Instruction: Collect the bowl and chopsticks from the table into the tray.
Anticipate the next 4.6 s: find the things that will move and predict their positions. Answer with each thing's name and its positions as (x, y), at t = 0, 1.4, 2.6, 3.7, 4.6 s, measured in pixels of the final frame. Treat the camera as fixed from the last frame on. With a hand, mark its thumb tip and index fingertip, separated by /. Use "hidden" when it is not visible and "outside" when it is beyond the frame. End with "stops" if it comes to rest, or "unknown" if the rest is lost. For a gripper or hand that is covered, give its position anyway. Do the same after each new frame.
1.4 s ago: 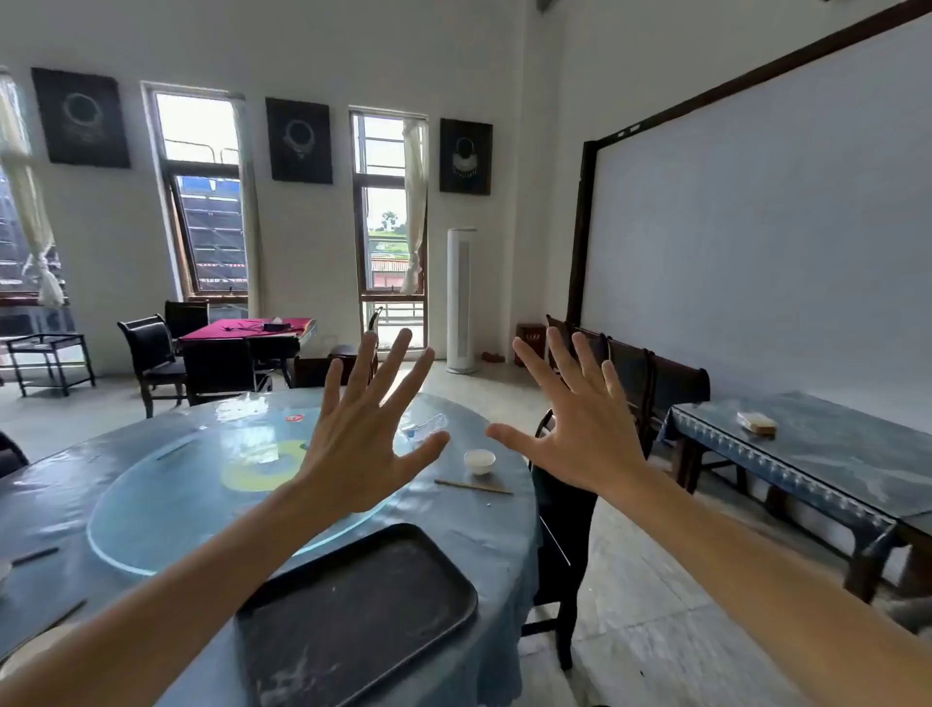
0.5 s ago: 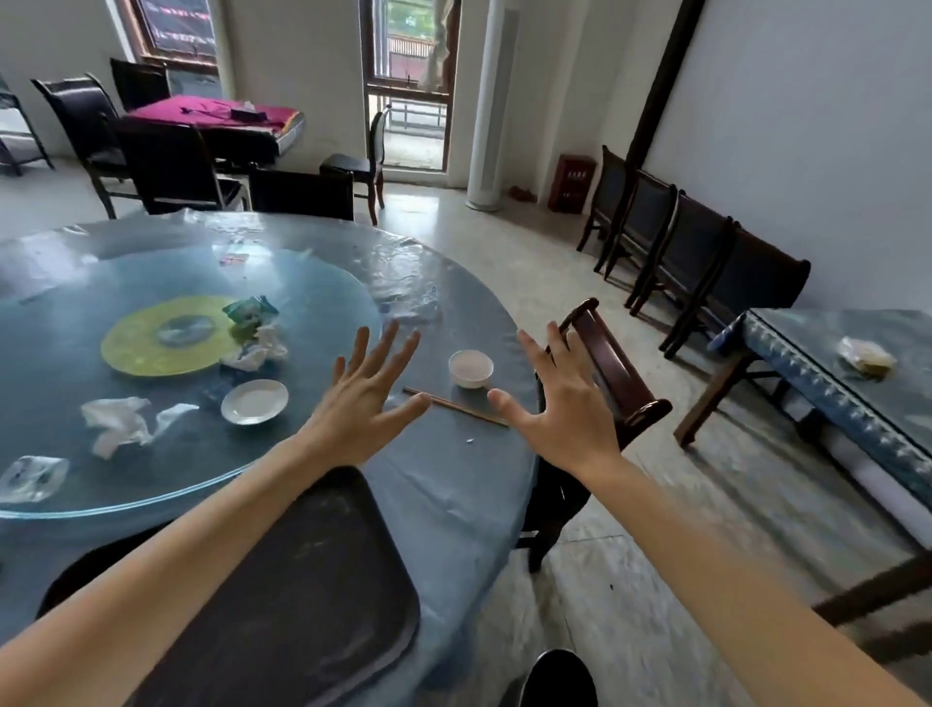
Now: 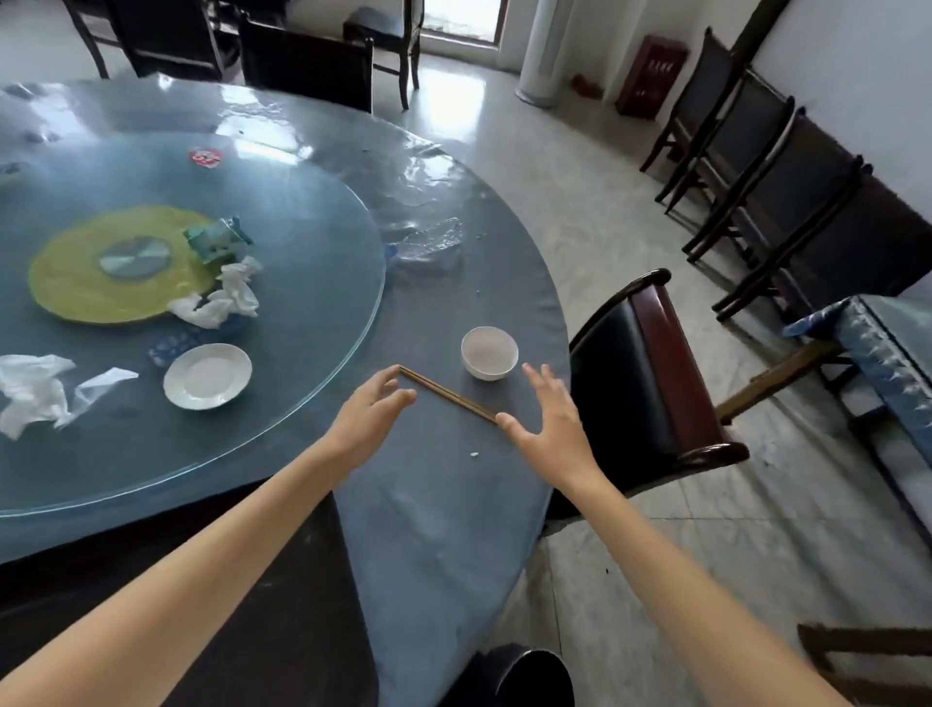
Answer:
white bowl: (489, 353) (490, 351) (319, 563) outside hidden
pair of wooden chopsticks: (449, 395) (445, 407) outside hidden hidden
left hand: (411, 393)/(403, 370) (445, 384)/(444, 384) (185, 705)/(207, 665) unknown
right hand: (499, 415)/(525, 365) (507, 364)/(502, 357) (359, 569)/(341, 562) outside unknown

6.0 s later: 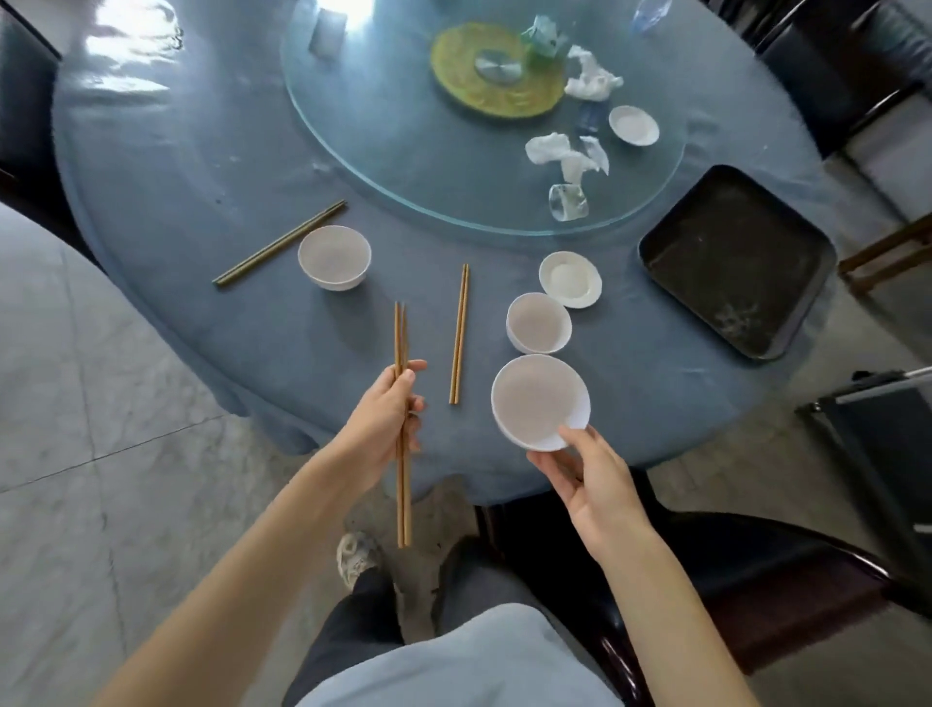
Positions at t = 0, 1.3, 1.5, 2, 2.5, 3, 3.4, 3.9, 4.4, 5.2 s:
white bowl: (540, 401) (542, 324) (541, 325) (541, 327) (471, 265) (343, 239) (337, 248) (337, 246) (377, 256) (539, 577)
white bowl: (537, 322) hidden hidden hidden hidden hidden hidden hidden (372, 261) (528, 572)
white bowl: (335, 257) (335, 257) (335, 257) (335, 257) (335, 257) (335, 257) hidden hidden hidden (522, 565)
pair of wooden chopsticks: (402, 424) (464, 329) (463, 328) (452, 325) (331, 234) (277, 236) (278, 244) (279, 233) (288, 232) (430, 487)
pair of wooden chopsticks: (459, 334) (466, 319) (460, 333) (449, 330) (330, 237) (279, 240) (281, 249) (281, 238) (291, 237) (431, 485)
pair of wooden chopsticks: (280, 243) (280, 243) (280, 243) (280, 243) (280, 243) (268, 225) (278, 239) (285, 245) (294, 246) (432, 482)
left hand: (408, 371)/(429, 369) (466, 317)/(456, 301) (467, 321)/(451, 307) (461, 307)/(454, 315) (353, 205)/(356, 221) (282, 243)/(268, 230) (277, 253)/(273, 245) (278, 239)/(267, 243) (306, 229)/(304, 227) (500, 461)/(455, 489)
right hand: (559, 430)/(553, 415) (558, 339)/(568, 320) (557, 342)/(559, 320) (554, 344)/(559, 315) (489, 290)/(486, 252) (359, 259)/(359, 228) (346, 260)/(364, 240) (345, 260)/(359, 242) (380, 278)/(395, 258) (515, 623)/(551, 599)

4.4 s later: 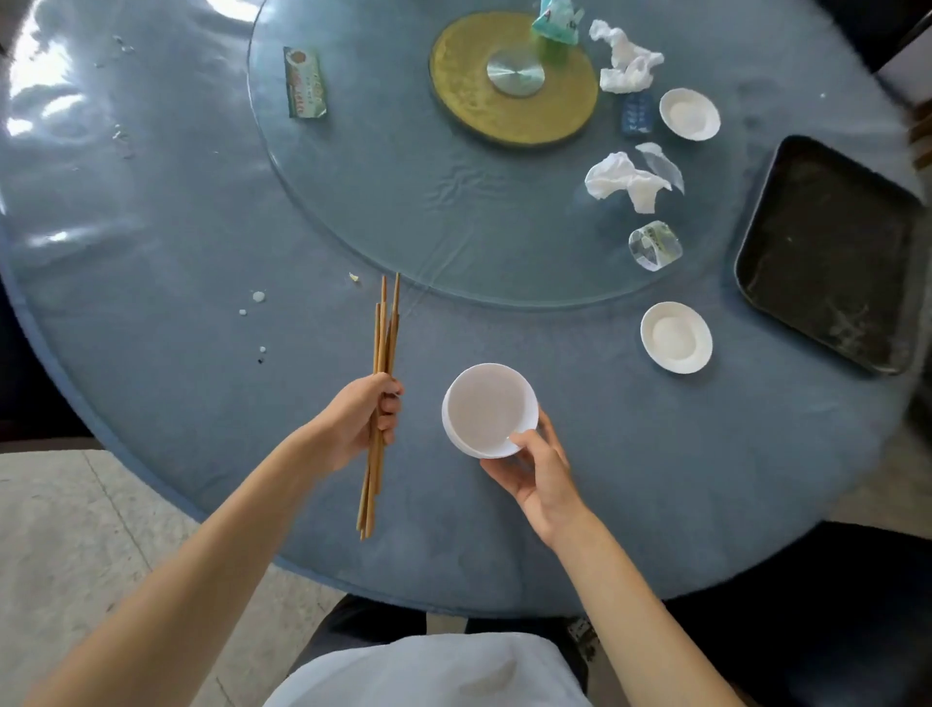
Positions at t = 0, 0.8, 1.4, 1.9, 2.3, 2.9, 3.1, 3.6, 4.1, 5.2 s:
white bowl: (491, 408) outside outside outside outside outside outside outside (822, 256) (810, 263)
white bowl: (486, 415) outside outside outside outside outside outside outside (822, 262) hidden
white bowl: hidden outside outside outside outside outside outside (897, 296) (766, 279) hidden
pair of wooden chopsticks: (379, 407) outside outside outside outside outside outside outside outside (920, 310)
pair of wooden chopsticks: (379, 407) outside outside outside outside outside outside outside (906, 342) (882, 316)
pair of wooden chopsticks: (379, 407) outside outside outside outside outside outside outside (895, 346) (873, 317)
left hand: (395, 393)/(397, 396) outside outside outside outside outside outside outside (872, 323)/(909, 337) (855, 333)/(847, 319)
right hand: (507, 439)/(512, 402) outside outside outside outside outside outside outside (847, 257)/(811, 242) (921, 335)/(909, 334)

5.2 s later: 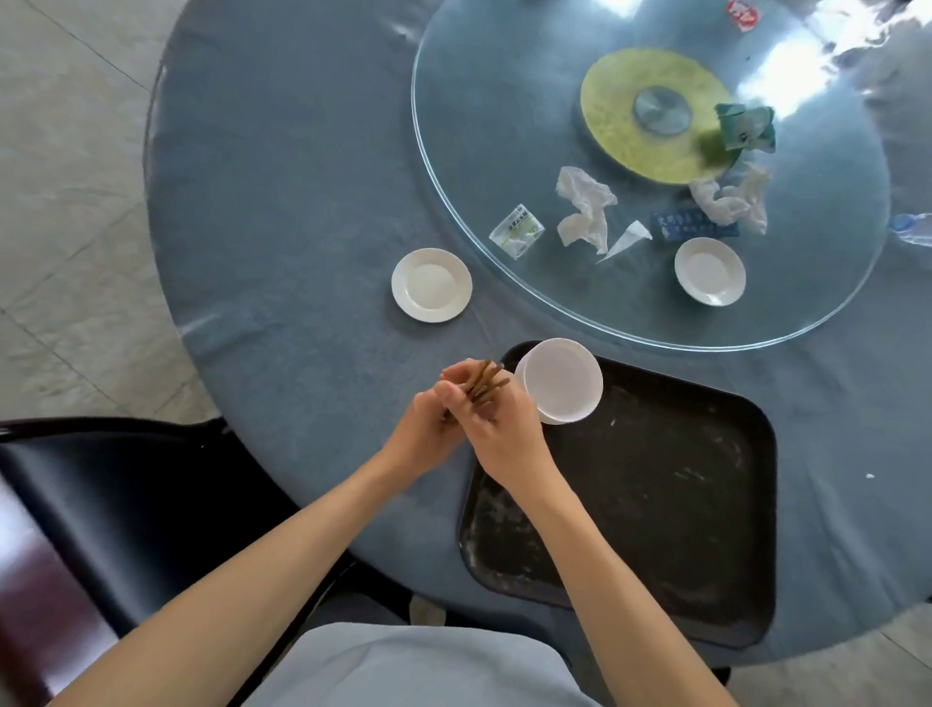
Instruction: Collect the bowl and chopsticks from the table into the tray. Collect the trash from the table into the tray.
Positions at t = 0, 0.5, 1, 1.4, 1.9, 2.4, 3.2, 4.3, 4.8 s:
pair of wooden chopsticks: (478, 388) (543, 386) (614, 449) (582, 476) (576, 474) stops
pair of wooden chopsticks: (478, 388) (543, 386) (617, 450) (586, 476) (580, 475) (579, 474) hidden hidden hidden
pair of wooden chopsticks: (478, 388) (543, 386) (617, 450) (586, 476) (580, 475) (579, 474) hidden hidden hidden
small white plate: (431, 284) (431, 284) (431, 284) (431, 284) (431, 284) (431, 284) (431, 284) (620, 208) (719, 268)
left hand: (471, 412)/(484, 399) (524, 430)/(534, 422) (610, 491)/(615, 502) (576, 498)/(569, 480) (575, 496)/(565, 454) (571, 488)/(557, 450) (406, 289)/(383, 261) (580, 200)/(587, 188) (686, 261)/(685, 250)
right hand: (441, 383)/(445, 383) (542, 351)/(520, 388) (606, 433)/(601, 444) (576, 462)/(581, 470) (586, 474)/(594, 449) (593, 472)/(599, 449) (490, 281)/(490, 265) (656, 233)/(663, 217) (751, 287)/(752, 279)

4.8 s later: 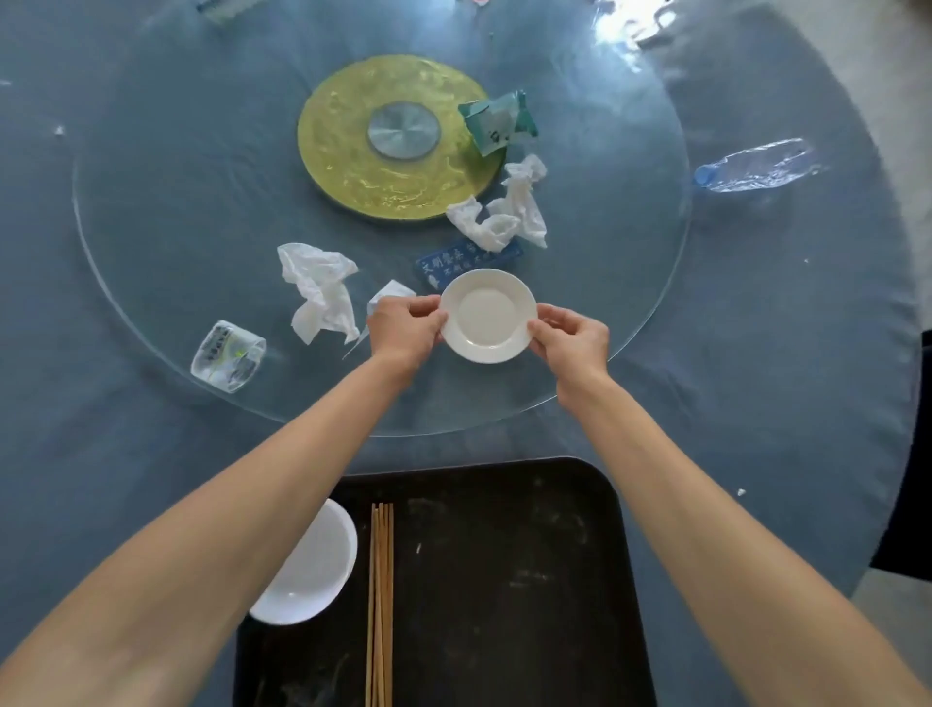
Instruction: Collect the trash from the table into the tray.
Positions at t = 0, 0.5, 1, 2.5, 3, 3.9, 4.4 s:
small white plate: (488, 315) (491, 316) (483, 351) (316, 703) (312, 696) stops
small white plate: (491, 318) (492, 318) (484, 355) outside hidden hidden hidden
left hand: (444, 321)/(444, 305) (452, 315)/(453, 301) (432, 351)/(426, 338) outside outside (230, 464)/(198, 391) (260, 361)/(239, 296)
right hand: (529, 327)/(533, 314) (530, 327)/(536, 315) (538, 357)/(542, 342) (366, 680)/(372, 649) (382, 666)/(380, 642) (383, 424)/(400, 363) (297, 320)/(315, 261)

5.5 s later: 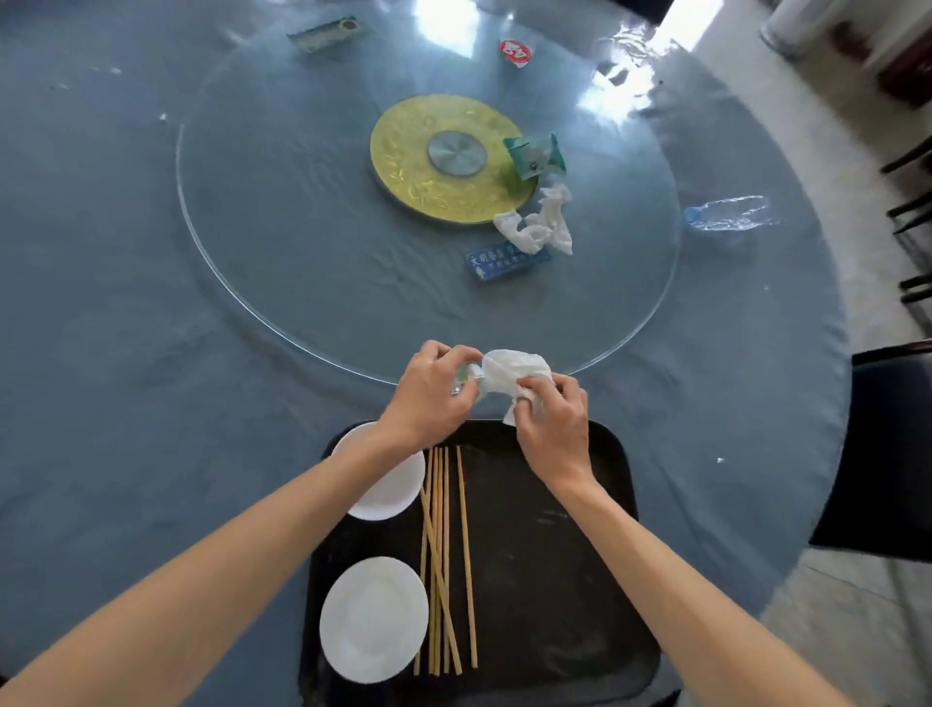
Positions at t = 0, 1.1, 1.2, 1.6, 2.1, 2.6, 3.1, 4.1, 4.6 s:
clear plastic wrapper with label: (469, 379) (497, 489) stops
large crumpled white tissue: (514, 376) (560, 481) stops
small translucent plastic scrap: (513, 413) (597, 514) (597, 514) (597, 514) (597, 514) (597, 514) (597, 514) (597, 514) hidden
small crumpled white tissue: (521, 233) (521, 233) (521, 233) (521, 233) (531, 240) (540, 141) (533, 169) (544, 373) (540, 557)
twisted white tissue: (553, 217) (553, 217) (553, 217) (553, 217) (544, 230) (561, 160) (549, 170) (625, 370) (626, 540)
green snack wrapper: (534, 156) (534, 156) (534, 156) (534, 156) (534, 156) (534, 156) (547, 144) (559, 339) (555, 516)
left hand: (472, 380)/(477, 359) (545, 302)/(537, 245) (543, 272)/(533, 215) (542, 250)/(530, 204) (524, 243)/(522, 217) (537, 140)/(534, 112) (535, 176)/(535, 134) (540, 384)/(549, 315) (532, 572)/(539, 498)
right hand: (523, 405)/(519, 388) (579, 292)/(585, 254) (572, 261)/(580, 221) (544, 220)/(547, 185) (554, 232)/(553, 223) (566, 153)/(564, 127) (540, 176)/(551, 133) (620, 369)/(623, 357) (620, 516)/(614, 509)

